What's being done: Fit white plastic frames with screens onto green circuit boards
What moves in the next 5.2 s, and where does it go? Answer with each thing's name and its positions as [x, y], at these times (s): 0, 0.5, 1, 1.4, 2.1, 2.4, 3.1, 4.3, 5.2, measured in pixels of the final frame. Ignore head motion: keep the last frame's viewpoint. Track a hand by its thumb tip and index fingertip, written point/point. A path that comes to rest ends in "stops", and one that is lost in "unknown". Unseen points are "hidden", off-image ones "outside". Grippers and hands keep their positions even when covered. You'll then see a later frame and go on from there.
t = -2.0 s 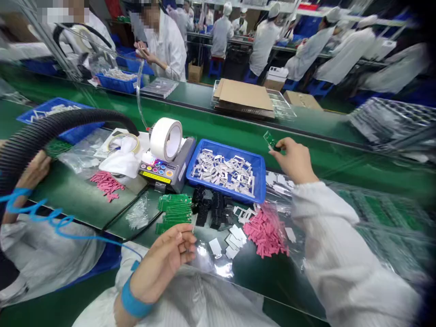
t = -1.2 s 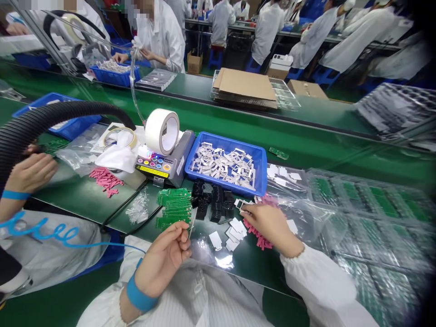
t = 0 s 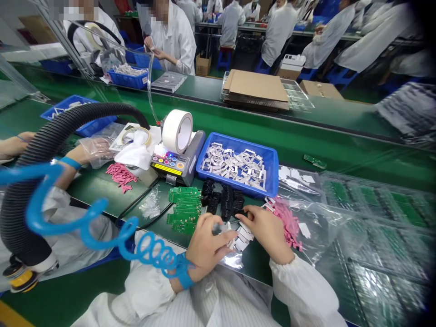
white plastic frame: [225, 228] [225, 231] [227, 237] [223, 238] [180, 232] [143, 242] [39, 282] [202, 308] [171, 238]
small dark screen: [240, 215] [249, 220] [231, 217] [231, 218] hidden hidden [55, 280] [220, 278] [183, 226]
left hand: [235, 248]/[238, 233] [221, 231]/[227, 220] [231, 253]/[228, 234] [223, 244]/[227, 229] [177, 218]/[192, 216] [144, 231]/[160, 224] [37, 273]/[50, 262] [192, 314]/[219, 295] [162, 225]/[179, 223]
right hand: [237, 212]/[244, 215] [252, 213]/[249, 222] [233, 211]/[225, 223] [237, 215]/[230, 222] [211, 226]/[214, 234] [208, 225]/[209, 225] [38, 288]/[43, 289] [235, 270]/[230, 258] [212, 251]/[209, 260]

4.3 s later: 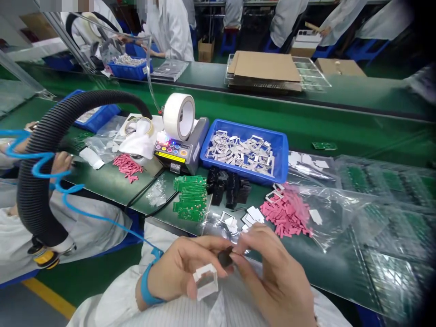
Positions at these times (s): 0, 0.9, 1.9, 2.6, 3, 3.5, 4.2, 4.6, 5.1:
white plastic frame: [206, 282] [177, 221] [171, 255] [193, 271] [195, 267] [195, 260] [180, 236] [186, 242] [194, 232]
small dark screen: [225, 258] [188, 212] [204, 240] [208, 240] [207, 236] [205, 233] [195, 221] [199, 230] [194, 234]
left hand: [197, 290]/[225, 274] [167, 211]/[184, 209] [159, 233]/[185, 255] [186, 303]/[211, 264] [196, 302]/[213, 258] [195, 282]/[213, 252] [171, 218]/[193, 228] [180, 228]/[200, 236] [180, 222]/[209, 230]
right hand: [241, 252]/[236, 239] [219, 236]/[216, 244] [204, 264]/[208, 225] [223, 230]/[217, 221] [218, 226]/[214, 214] [215, 221]/[209, 215] [211, 228]/[206, 219] [204, 229]/[200, 222] [198, 244]/[194, 224]

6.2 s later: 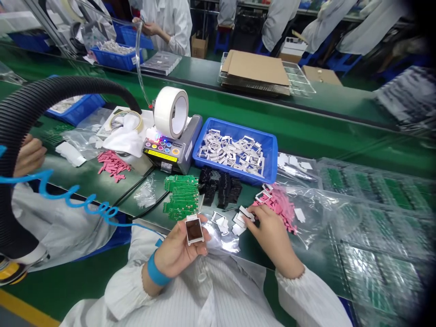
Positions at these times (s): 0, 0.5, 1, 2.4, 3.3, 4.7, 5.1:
white plastic frame: [194, 230] [196, 248] [183, 242] [183, 247] [186, 233] [197, 221] [201, 227]
small dark screen: [194, 231] [196, 248] [183, 242] [183, 246] [186, 234] hidden hidden
white backing sheet: [246, 213] [218, 241] [195, 221] [205, 232] [199, 214] [197, 219] [201, 227]
left hand: [182, 221]/[205, 220] [185, 236]/[208, 243] [172, 239]/[198, 237] [169, 234]/[200, 235] [176, 220]/[195, 228] [189, 214]/[203, 213] [192, 220]/[209, 221]
right hand: [245, 212]/[248, 212] [221, 235]/[201, 236] [203, 224]/[194, 218] [211, 237]/[198, 231] [204, 214]/[197, 209] [237, 207]/[233, 201] [257, 200]/[256, 207]

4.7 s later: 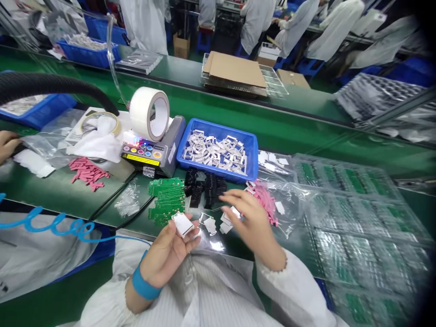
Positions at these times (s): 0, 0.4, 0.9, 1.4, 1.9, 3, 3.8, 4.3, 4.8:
white plastic frame: [183, 224] [187, 231] [178, 233] [174, 233] [162, 225] [113, 253] [33, 277] [130, 237] [143, 233]
small dark screen: hidden hidden hidden hidden hidden hidden hidden [130, 237] [143, 233]
white backing sheet: [182, 223] [187, 231] [178, 233] [174, 232] [163, 224] hidden hidden hidden hidden
pink rubber strip: hidden hidden [216, 231] [179, 244] [162, 237] hidden hidden hidden hidden
left hand: [174, 218]/[189, 215] [176, 224]/[195, 223] [166, 222]/[189, 225] [165, 225]/[185, 227] [150, 218]/[170, 215] [109, 260]/[115, 247] [18, 287]/[18, 264] [119, 236]/[137, 223] [132, 234]/[148, 222]
right hand: [222, 207]/[218, 200] [241, 198]/[241, 204] [219, 222]/[216, 225] [190, 230]/[190, 237] [173, 236]/[165, 235] [128, 222]/[138, 221] [147, 167]/[151, 175] [134, 258]/[134, 266] [155, 219]/[156, 230]

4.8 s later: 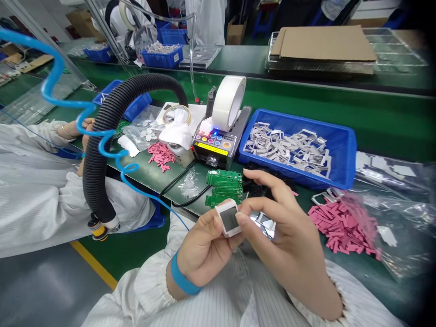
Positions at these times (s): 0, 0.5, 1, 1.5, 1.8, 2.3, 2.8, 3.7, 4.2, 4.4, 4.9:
white plastic frame: [230, 218] [208, 207] [206, 213] [219, 222] [228, 222] [243, 241] [237, 245] hidden hidden hidden hidden
small dark screen: [230, 218] [208, 207] hidden hidden hidden hidden hidden hidden hidden hidden hidden
green circuit board: hidden hidden [232, 208] [266, 230] [235, 259] hidden [278, 256] [312, 212] [375, 135] [385, 123] [425, 132]
left hand: [223, 216]/[231, 209] [203, 205]/[209, 203] [205, 216]/[207, 209] [229, 236]/[228, 212] [229, 232]/[226, 211] [234, 244]/[253, 240] [231, 247]/[251, 248] [267, 233]/[261, 207] [232, 217]/[232, 217] [232, 218]/[231, 216] [236, 219]/[236, 221]
right hand: [242, 208]/[241, 218] [204, 258]/[201, 214] [232, 215]/[234, 210] [247, 218]/[246, 218] [236, 235]/[234, 235] [259, 225]/[251, 230] [250, 221]/[246, 225] [282, 226]/[277, 223] [347, 127]/[349, 123] [356, 127]/[358, 122] [328, 153]/[324, 158]

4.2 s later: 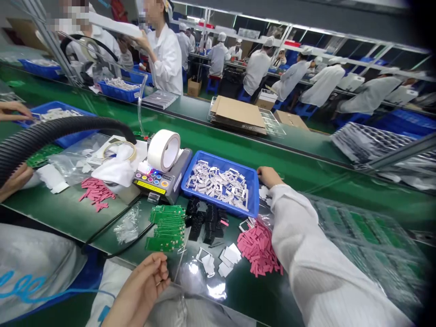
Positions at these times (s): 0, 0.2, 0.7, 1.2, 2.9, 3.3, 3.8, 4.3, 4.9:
green circuit board: [253, 180] [262, 170] [267, 181] [267, 181] hidden hidden hidden hidden hidden
white plastic frame: hidden hidden [239, 189] [185, 299] hidden outside outside outside [159, 323]
small dark screen: hidden hidden hidden hidden outside [154, 318] [182, 294] [181, 289] [176, 281]
left hand: [165, 259]/[165, 259] [165, 259]/[164, 258] [166, 261]/[166, 264] [193, 302]/[192, 321] unknown
right hand: [252, 168]/[253, 165] [256, 169]/[257, 165] [241, 188]/[240, 191] [188, 295]/[192, 306] outside [158, 299]/[144, 306] [199, 281]/[194, 271] [192, 280]/[195, 262] [186, 272]/[188, 259]

